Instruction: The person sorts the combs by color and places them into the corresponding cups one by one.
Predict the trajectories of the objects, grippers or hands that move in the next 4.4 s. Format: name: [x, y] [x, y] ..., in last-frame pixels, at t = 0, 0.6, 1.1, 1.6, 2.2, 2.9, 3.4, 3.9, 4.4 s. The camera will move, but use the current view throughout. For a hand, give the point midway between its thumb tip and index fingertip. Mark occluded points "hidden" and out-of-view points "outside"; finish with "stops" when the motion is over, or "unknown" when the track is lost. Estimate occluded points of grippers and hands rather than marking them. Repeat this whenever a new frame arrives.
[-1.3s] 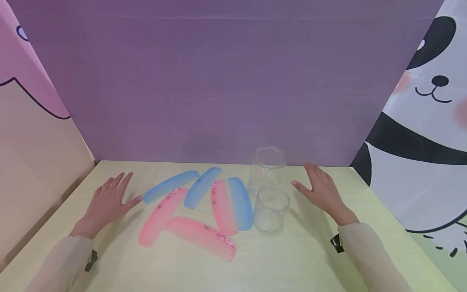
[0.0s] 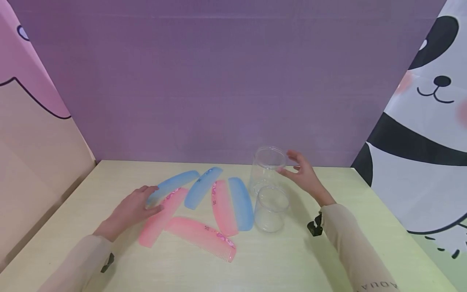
pink plastic comb: [162, 217] [162, 217] [162, 217] [162, 217] [162, 216] [161, 213] [164, 203] [174, 182] [188, 162]
left hand: [172, 196] [180, 203] [182, 203] [183, 202] [182, 200] [178, 193] [180, 182] [187, 166] [197, 149]

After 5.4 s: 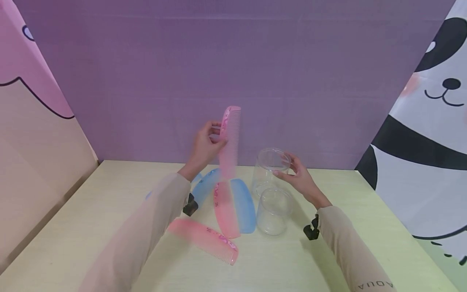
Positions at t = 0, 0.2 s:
pink plastic comb: [230, 144] [238, 136]

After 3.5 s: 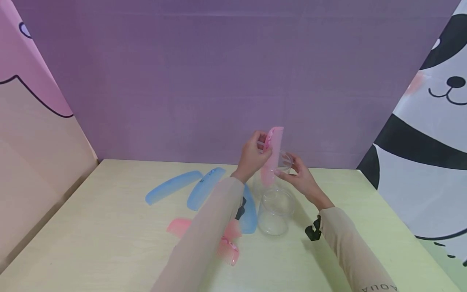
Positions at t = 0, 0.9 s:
pink plastic comb: [271, 157] [271, 166]

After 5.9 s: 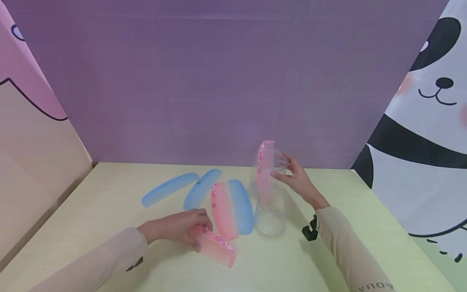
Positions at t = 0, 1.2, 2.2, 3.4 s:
pink plastic comb: [202, 240] [202, 231] [219, 172] [243, 125]
left hand: [216, 237] [219, 222] [230, 164] [247, 123]

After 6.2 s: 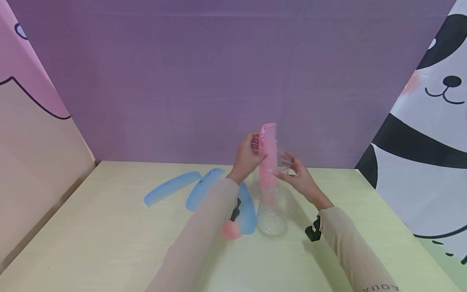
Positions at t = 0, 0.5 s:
pink plastic comb: [269, 156] [268, 168]

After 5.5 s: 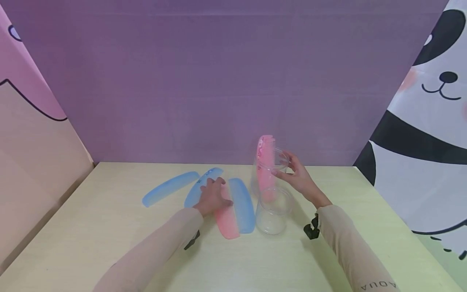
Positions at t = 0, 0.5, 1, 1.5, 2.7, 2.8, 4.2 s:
pink plastic comb: [225, 211] [225, 210] [222, 210] [222, 209] [222, 183] [222, 181] [234, 136]
left hand: [238, 191] [237, 191] [235, 191] [232, 188] [230, 161] [230, 160] [238, 120]

